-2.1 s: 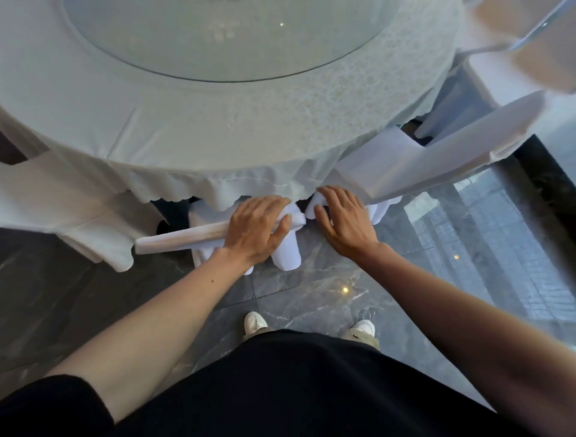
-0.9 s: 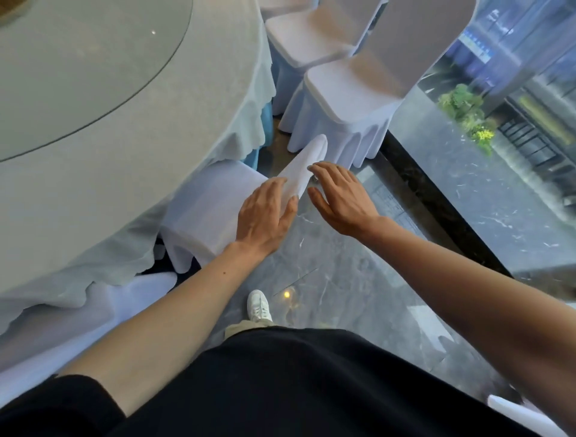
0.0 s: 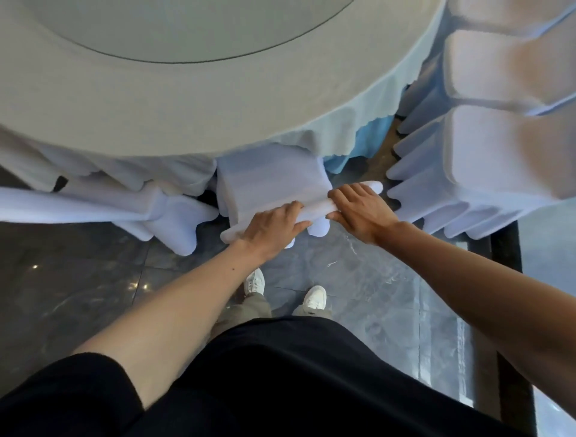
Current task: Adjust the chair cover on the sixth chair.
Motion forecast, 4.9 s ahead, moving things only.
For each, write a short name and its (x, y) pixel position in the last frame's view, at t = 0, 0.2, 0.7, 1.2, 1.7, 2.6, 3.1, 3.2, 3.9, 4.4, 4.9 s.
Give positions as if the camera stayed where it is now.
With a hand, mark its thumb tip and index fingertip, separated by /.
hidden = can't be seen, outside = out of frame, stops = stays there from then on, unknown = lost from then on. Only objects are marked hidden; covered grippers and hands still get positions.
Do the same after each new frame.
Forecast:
chair with pale lavender cover: (279, 192) (276, 191) (239, 218) (196, 250) (199, 248) (185, 209) (182, 214) (183, 214) (192, 218) (183, 218) (181, 216)
left hand: (306, 219)/(295, 204) (303, 221)/(290, 206) (198, 282)/(190, 263) (103, 336)/(116, 308) (91, 296)/(113, 303) (80, 213)/(97, 225) (85, 223)/(86, 234) (85, 225)/(87, 236) (110, 241)/(121, 253) (84, 235)/(103, 242) (84, 233)/(101, 241)
right hand: (328, 212)/(337, 199) (322, 214)/(332, 202) (213, 283)/(242, 273) (124, 338)/(155, 320) (135, 318)/(165, 318) (130, 225)/(158, 235) (131, 255)/(157, 242) (128, 257)/(155, 244) (153, 270)/(177, 256) (124, 263)/(152, 253) (130, 265)/(150, 252)

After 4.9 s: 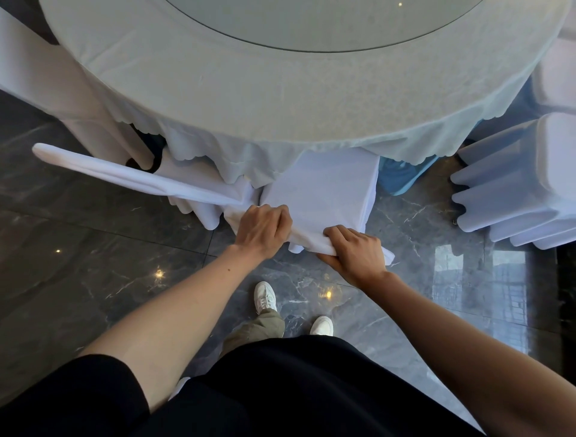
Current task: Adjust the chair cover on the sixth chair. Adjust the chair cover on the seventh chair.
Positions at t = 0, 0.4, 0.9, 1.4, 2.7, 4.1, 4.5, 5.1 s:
chair with pale lavender cover: (317, 205) (316, 209) (304, 226) stops
chair with white cover: (56, 92) (56, 92) (56, 92) (56, 92) (56, 92) (48, 58) (58, 70) (64, 66)
left hand: (282, 213)/(279, 223) (285, 220)/(281, 229) (273, 255)/(275, 235) (79, 248)/(88, 226) outside outside outside outside
right hand: (318, 248)/(330, 237) (322, 254)/(332, 241) (309, 260)/(313, 236) (119, 239)/(126, 214) outside outside outside outside

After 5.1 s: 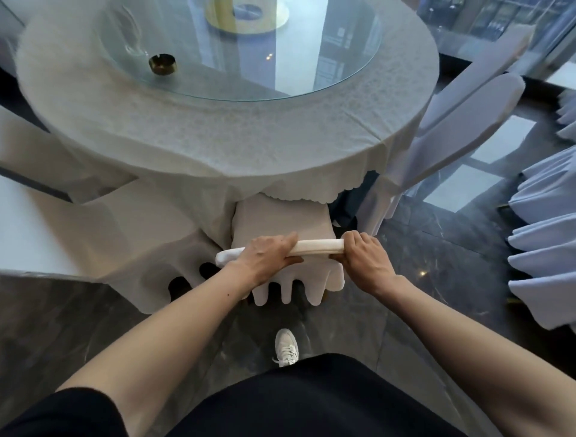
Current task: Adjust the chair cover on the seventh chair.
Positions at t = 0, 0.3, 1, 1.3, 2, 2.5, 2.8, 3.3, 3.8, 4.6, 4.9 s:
chair with white cover: (286, 239) (285, 239) (272, 278) (267, 281) (265, 273) (260, 266) (258, 263) (259, 264) (258, 262) (262, 265) (263, 266)
left hand: (302, 256)/(289, 246) (294, 263)/(280, 254) (212, 347)/(214, 313) (209, 362)/(196, 333) (188, 334)/(186, 305) (178, 323)/(176, 295) (176, 313)/(167, 293) (173, 317)/(172, 294) (173, 316)/(172, 293) (188, 329)/(187, 305) (149, 323)/(167, 290)
right hand: (332, 253)/(346, 245) (324, 262)/(340, 256) (257, 355)/(274, 355) (245, 367)/(265, 353) (244, 317)/(250, 331) (229, 308)/(234, 321) (221, 303)/(228, 318) (214, 312)/(225, 326) (204, 324)/(221, 318) (218, 335)/(237, 325) (177, 327)/(202, 306)

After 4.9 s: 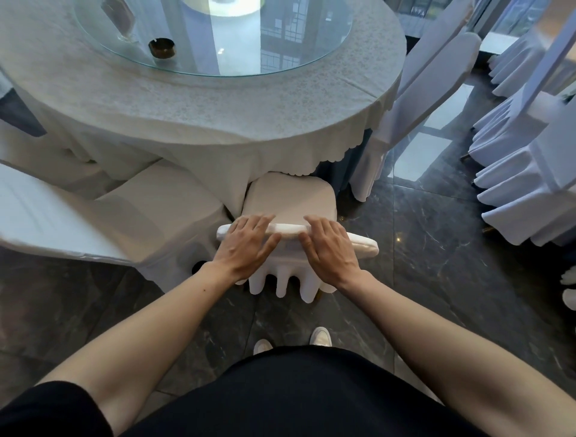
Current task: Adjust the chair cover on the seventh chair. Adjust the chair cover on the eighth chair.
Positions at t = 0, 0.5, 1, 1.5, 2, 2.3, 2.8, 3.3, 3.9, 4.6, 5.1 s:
chair with white cover: (135, 223) (135, 223) (135, 223) (135, 223) (134, 212) (136, 212) (162, 233) (169, 248) (165, 229) (168, 216) (179, 220)
left hand: (278, 232)/(272, 216) (126, 250)/(124, 234) outside outside outside outside (17, 260)/(11, 245) (34, 290)/(53, 270) (23, 232)/(46, 222) (37, 208)/(53, 200) (78, 220)/(85, 209)
right hand: (302, 230)/(307, 220) (155, 239)/(161, 218) (3, 216)/(19, 199) outside outside outside (64, 272)/(65, 262) (85, 292)/(102, 279) (99, 221)/(109, 235) (104, 222)/(124, 212) (123, 226)/(150, 219)

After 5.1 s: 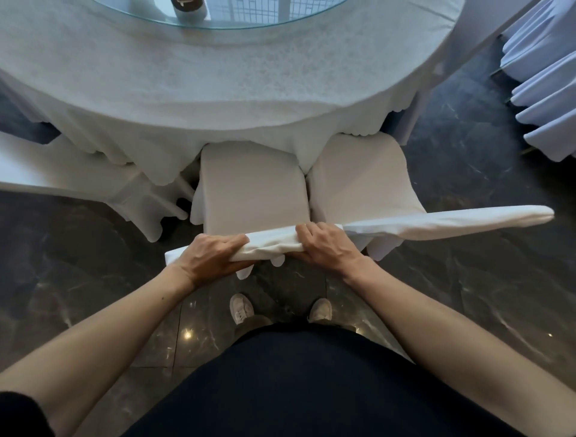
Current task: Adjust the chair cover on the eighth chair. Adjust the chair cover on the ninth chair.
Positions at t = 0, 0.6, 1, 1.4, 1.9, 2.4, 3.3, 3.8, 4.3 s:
chair with white cover: (99, 180) (99, 180) (99, 180) (99, 180) (99, 180) (99, 180) (99, 180) (99, 180) (113, 177)
left hand: (252, 255)/(244, 238) (249, 253)/(242, 236) (248, 255)/(240, 239) (247, 261)/(239, 244) (247, 257)/(239, 241) (91, 272)/(94, 250) outside outside outside
right hand: (287, 247)/(303, 232) (287, 244)/(300, 228) (288, 249)/(304, 236) (287, 254)/(304, 241) (274, 253)/(276, 231) (122, 248)/(128, 221) outside outside outside

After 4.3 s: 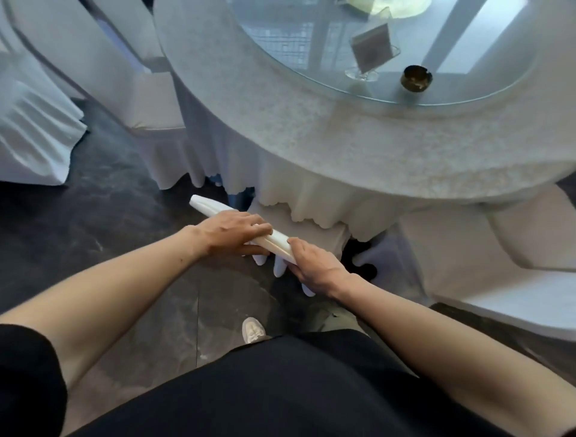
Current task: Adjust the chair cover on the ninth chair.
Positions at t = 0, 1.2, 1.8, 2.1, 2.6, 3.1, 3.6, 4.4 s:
chair with white cover: (288, 239) (334, 276) (333, 274) (337, 277) (343, 284) stops
left hand: (265, 250)/(265, 232) (468, 381)/(460, 352) (468, 377)/(462, 346) (483, 392)/(479, 362) (501, 405)/(488, 371) (505, 409)/(495, 375) (519, 411)/(498, 376) (527, 393)/(498, 365)
right hand: (285, 261)/(289, 247) (474, 355)/(468, 333) (486, 355)/(481, 343) (512, 368)/(498, 354) (519, 377)/(508, 361) (512, 376)/(502, 359) (525, 394)/(503, 362) (528, 372)/(510, 355)

